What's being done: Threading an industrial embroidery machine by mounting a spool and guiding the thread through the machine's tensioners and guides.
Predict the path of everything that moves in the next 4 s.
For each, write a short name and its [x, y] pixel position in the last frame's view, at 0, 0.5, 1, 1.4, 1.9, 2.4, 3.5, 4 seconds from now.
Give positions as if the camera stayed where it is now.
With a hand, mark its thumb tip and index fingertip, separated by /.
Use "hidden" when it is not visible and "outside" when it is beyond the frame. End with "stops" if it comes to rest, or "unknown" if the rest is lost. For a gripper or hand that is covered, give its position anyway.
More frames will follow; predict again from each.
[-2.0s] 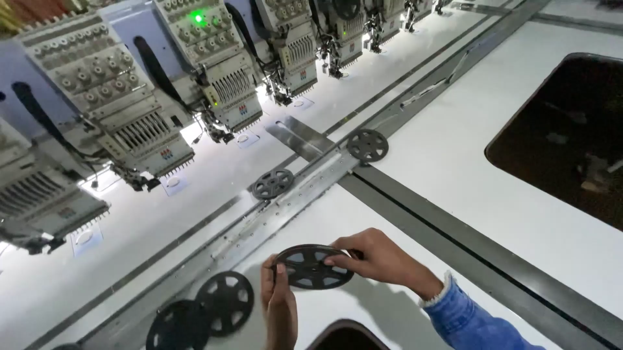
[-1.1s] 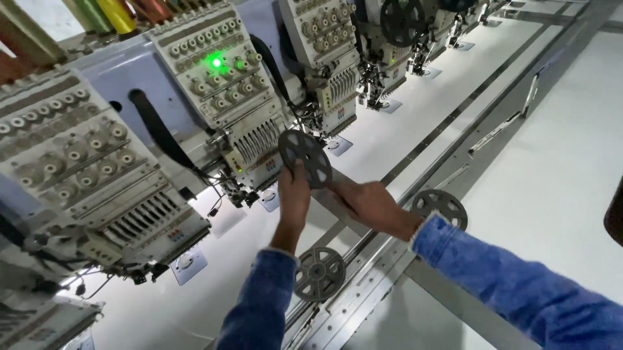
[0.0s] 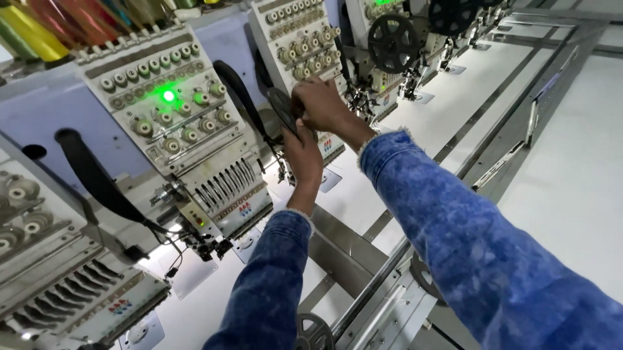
black spoked reel: [284, 112] [291, 106] [282, 109] [275, 118] [279, 112] [279, 118] [261, 133] [261, 133]
left hand: [299, 124]/[292, 118] [307, 115]/[288, 107] [285, 129]/[275, 107] [270, 131]/[266, 121] [276, 115]/[276, 115] [274, 132]/[270, 142] [291, 204]/[275, 189] [275, 202]/[280, 198]
right hand: [300, 114]/[294, 107] [307, 113]/[295, 103] [290, 117]/[278, 108] [275, 133]/[282, 114] [295, 131]/[298, 113] [289, 148]/[304, 123] [291, 217]/[288, 217] [281, 218]/[276, 200]

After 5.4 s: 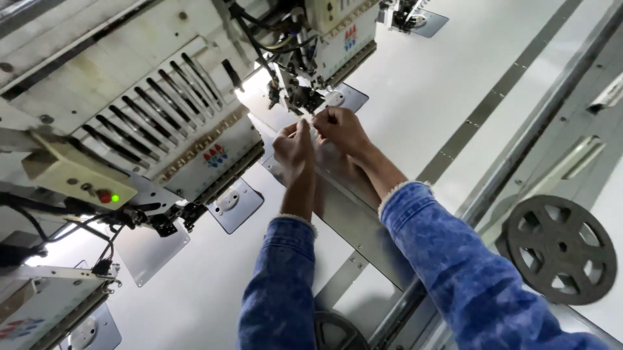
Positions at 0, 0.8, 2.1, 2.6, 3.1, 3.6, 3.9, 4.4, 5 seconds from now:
left hand: [303, 122]/[301, 126] [297, 124]/[301, 128] [299, 124]/[305, 127] [300, 124]/[305, 128] [299, 130]/[303, 132] [297, 133]/[302, 138] [300, 130]/[306, 132] [299, 119]/[305, 122] [297, 121]/[304, 123]

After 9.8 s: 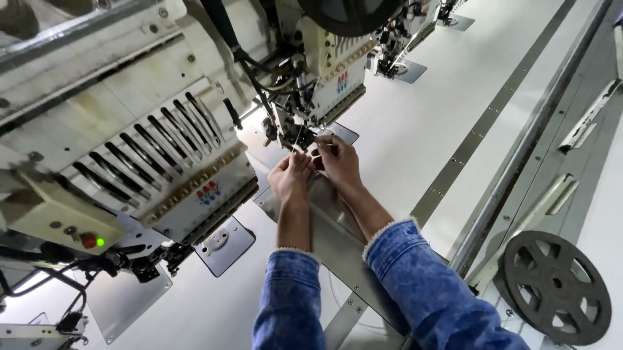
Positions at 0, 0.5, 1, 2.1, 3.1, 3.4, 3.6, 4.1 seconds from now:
thin white thread: [301, 148] [302, 149] [297, 148] [300, 146] [303, 145] [301, 144] [302, 142] [309, 135]
left hand: [301, 150]/[302, 152] [300, 150]/[300, 153] [299, 152]/[299, 153] [306, 144]/[305, 148] [303, 150]/[305, 153] [303, 150]/[303, 153] [304, 152]/[304, 154] [295, 126]/[297, 126]
right hand: [320, 142]/[315, 139] [320, 149]/[313, 137] [303, 146]/[308, 158] [312, 147]/[306, 140] [327, 147]/[320, 135] [323, 154]/[316, 131] [323, 154]/[318, 134] [319, 164]/[308, 144]

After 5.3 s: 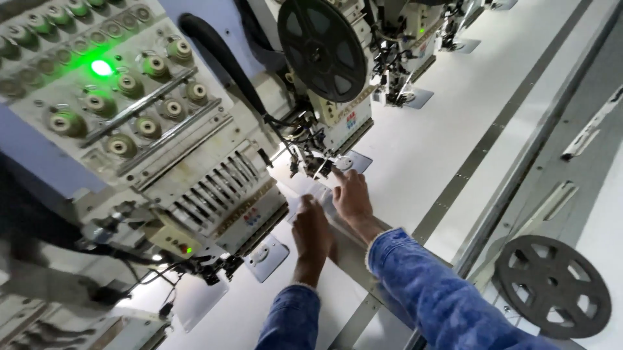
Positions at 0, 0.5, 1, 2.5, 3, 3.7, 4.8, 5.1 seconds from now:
black spoked reel: [552, 284] [552, 284] [552, 284] [552, 284] [590, 179] [560, 193] [508, 279] [442, 232]
left hand: [319, 206]/[313, 201] [313, 177]/[319, 190] [318, 177]/[318, 185] outside [403, 291]/[380, 289] [482, 202]/[454, 153] [405, 238]/[402, 222] [356, 218]/[329, 226]
right hand: [339, 186]/[333, 167] [338, 189]/[333, 170] [336, 191]/[331, 170] [371, 232]/[375, 229] [573, 180]/outside [506, 181]/[490, 163] [483, 239]/[457, 219] [432, 225]/[426, 222]

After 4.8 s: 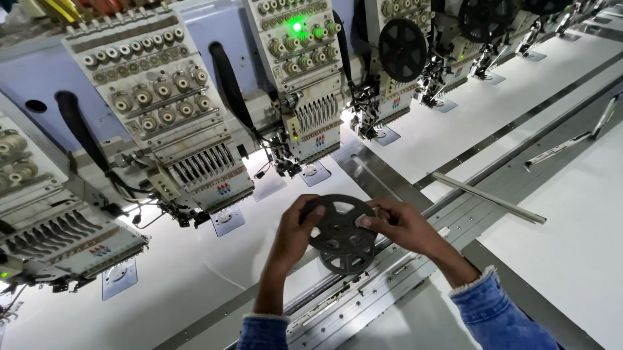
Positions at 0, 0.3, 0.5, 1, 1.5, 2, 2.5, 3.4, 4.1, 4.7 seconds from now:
black spoked reel: [340, 224] [325, 199] [293, 185] [255, 110] [269, 101] [281, 97] [269, 95] [268, 102] [284, 101] [286, 101]
left hand: [322, 208]/[326, 200] [300, 190]/[288, 194] [309, 178]/[295, 188] [256, 118]/[253, 107] [259, 105]/[264, 95] [280, 104]/[273, 99] [279, 98]/[285, 108] [270, 101]/[258, 90] [281, 99]/[275, 99] [317, 171]/[312, 165]
right hand: [363, 221]/[359, 209] [342, 207]/[343, 206] [317, 211]/[315, 199] [280, 111]/[280, 108] [284, 107]/[278, 100] [284, 155]/[294, 130] [304, 114]/[281, 101] [281, 108]/[276, 105] [303, 136]/[298, 120] [315, 184]/[314, 189]

